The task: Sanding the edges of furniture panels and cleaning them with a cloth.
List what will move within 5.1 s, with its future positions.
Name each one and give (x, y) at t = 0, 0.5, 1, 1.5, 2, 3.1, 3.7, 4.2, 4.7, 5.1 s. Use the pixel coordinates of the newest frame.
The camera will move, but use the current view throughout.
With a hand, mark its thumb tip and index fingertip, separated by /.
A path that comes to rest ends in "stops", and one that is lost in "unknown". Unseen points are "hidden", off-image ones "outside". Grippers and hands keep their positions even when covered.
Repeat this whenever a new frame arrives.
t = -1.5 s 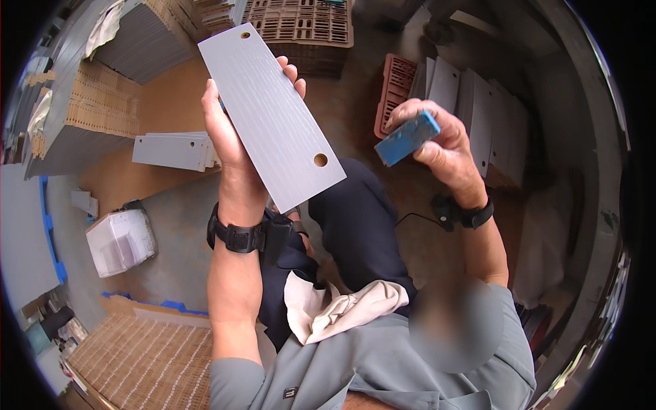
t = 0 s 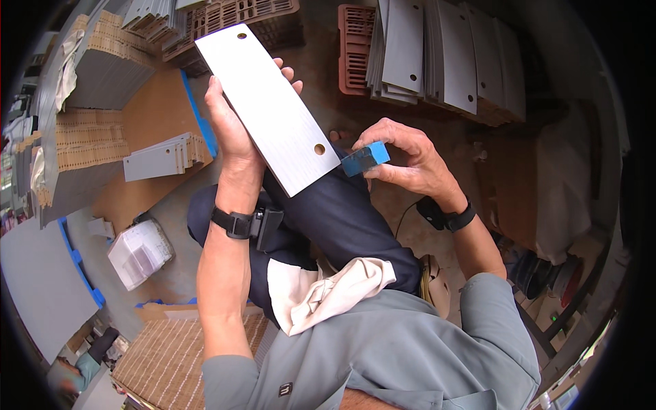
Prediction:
grey panel with two holes: (266, 108) (268, 109) (268, 107) (267, 107) (261, 104) (159, 161) (158, 160) (160, 155) (121, 193) (115, 229)
blue sanding block: (365, 159) (367, 159) (367, 155) (366, 153) (373, 154) (304, 16) outside outside stops
cream cloth: (326, 293) (326, 293) (326, 293) (326, 293) (326, 293) (326, 293) (326, 293) (326, 293) (305, 276) (283, 267)
left hand: (215, 80)/(265, 56) (215, 81)/(266, 57) (215, 79)/(268, 56) (214, 80)/(268, 56) (210, 79)/(265, 54) (148, 170)/(141, 181) (160, 168)/(148, 163) (164, 167)/(151, 162) (180, 165)/(171, 153) (262, 234)/(266, 192)
right hand: (369, 176)/(359, 149) (371, 176)/(360, 151) (371, 172)/(360, 148) (370, 172)/(359, 146) (381, 175)/(370, 148) (295, 13)/(310, 9) (290, 0)/outside (292, 1)/outside (363, 260)/(322, 246) (314, 223)/(293, 205)

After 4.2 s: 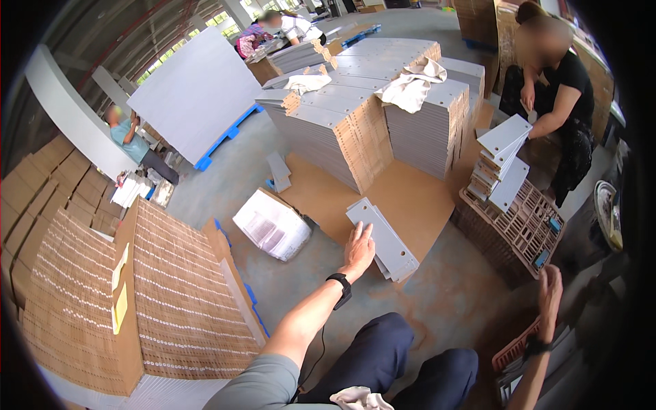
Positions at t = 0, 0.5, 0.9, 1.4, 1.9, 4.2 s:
grey panel with two holes: (381, 238) (359, 246) (337, 267) (337, 267) (337, 267) (370, 228)
cream cloth: (361, 400) outside outside (413, 373) (429, 384) outside
left hand: (369, 241)/(367, 225) (396, 282)/(399, 265) (400, 397)/(422, 379) (415, 374)/(414, 375) outside/(434, 393) (385, 223)/(342, 218)
right hand: (539, 275)/(542, 272) outside outside/(421, 399) (397, 403)/(450, 367) (462, 380)/(470, 361) (484, 407)/(497, 391)

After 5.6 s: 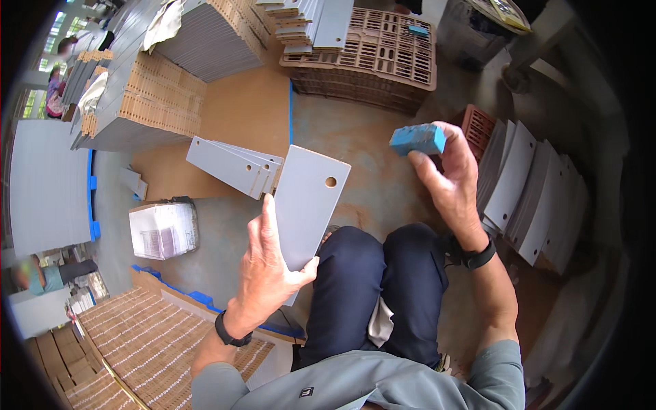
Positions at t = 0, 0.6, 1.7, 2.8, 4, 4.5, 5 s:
grey panel with two holes: (305, 213) (365, 258) (366, 257) (369, 256) (372, 255) stops
blue sanding block: (417, 139) (450, 206) (437, 219) (442, 215) (435, 219) stops
left hand: (309, 264)/(263, 196) (344, 298)/(329, 222) (344, 298)/(326, 223) (347, 297)/(326, 222) (346, 298)/(326, 220) (347, 298)/(325, 220) (351, 295)/(330, 218)
right hand: (412, 158)/(422, 132) (436, 217)/(453, 197) (423, 229)/(443, 215) (428, 220)/(446, 210) (422, 227)/(442, 219) stops

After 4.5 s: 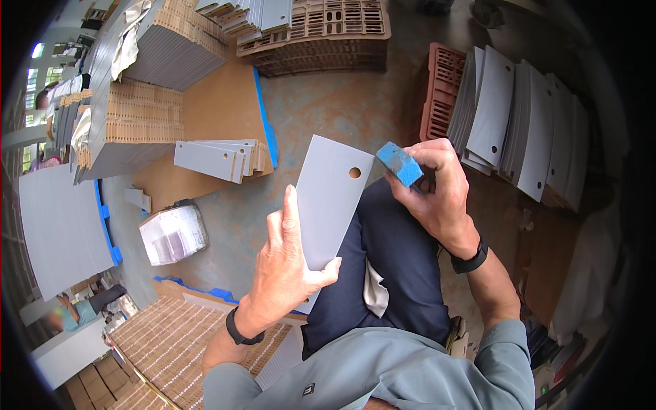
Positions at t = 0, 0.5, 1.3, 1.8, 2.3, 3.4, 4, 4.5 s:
grey panel with two holes: (327, 210) (327, 210) (326, 211) (317, 217) (270, 207) (210, 162) (203, 166) (203, 166)
blue sanding block: (399, 164) (393, 164) (398, 116) (375, 140) (387, 63) (372, 24) stops
left hand: (329, 265)/(283, 187) (332, 261)/(284, 182) (330, 261)/(283, 183) (327, 263)/(281, 183) (300, 242)/(253, 178) (219, 149)/(196, 172) (269, 215)/(245, 211) (316, 287)/(275, 265)
right hand: (396, 175)/(410, 158) (394, 173)/(405, 156) (419, 136)/(402, 104) (385, 156)/(383, 129) (389, 75)/(400, 61) (379, 73)/(381, 68) (391, 315)/(380, 291) (383, 301)/(380, 297)

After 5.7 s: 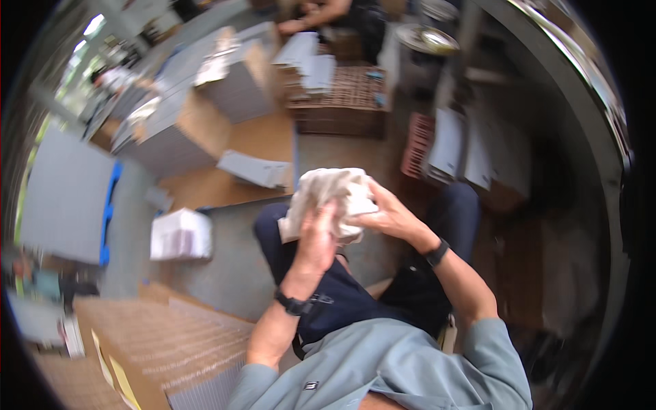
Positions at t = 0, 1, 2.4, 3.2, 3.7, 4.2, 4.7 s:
cream cloth: (330, 200) (428, 236) (421, 130) (371, 148) (374, 140) (389, 208) (329, 170)
grey panel with two holes: (446, 141) (454, 155) (353, 142) (345, 154) (316, 138) (314, 152) (368, 156)
left hand: (330, 199)/(338, 186) (445, 174)/(433, 167) (329, 189)/(331, 175) (342, 162)/(343, 149) (308, 142)/(311, 135) (308, 154)/(317, 140) (359, 196)/(372, 178)
right hand: (350, 223)/(345, 182) (440, 237)/(438, 221) (442, 113)/(438, 107) (369, 154)/(368, 138) (378, 158)/(388, 135) (396, 206)/(390, 194) (359, 177)/(354, 164)

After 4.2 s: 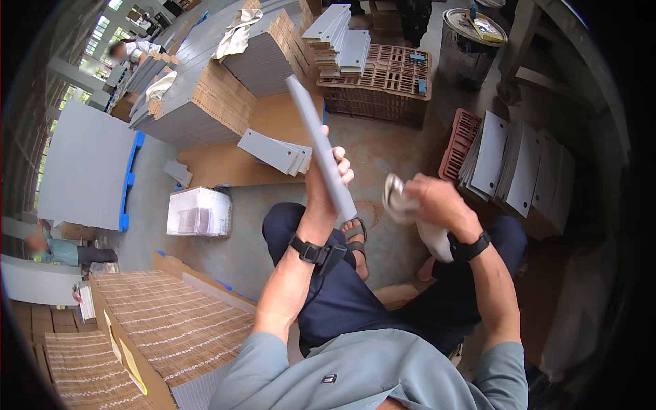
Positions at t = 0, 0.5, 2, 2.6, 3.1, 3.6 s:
cream cloth: (408, 208) (338, 169) (368, 265) (438, 308) (409, 322) (409, 322)
grey panel with two holes: (322, 149) (379, 160) (365, 171) (354, 169) (348, 120) (336, 114)
left hand: (316, 148)/(329, 131) (371, 204)/(389, 180) (370, 169)/(394, 151) (314, 151)/(377, 147) (316, 96)/(361, 93) (303, 96)/(342, 88)
right hand: (415, 210)/(409, 195) (372, 186)/(365, 172) (386, 286)/(371, 278) (425, 342)/(422, 330) (444, 109)/(450, 109) (419, 91)/(435, 91)

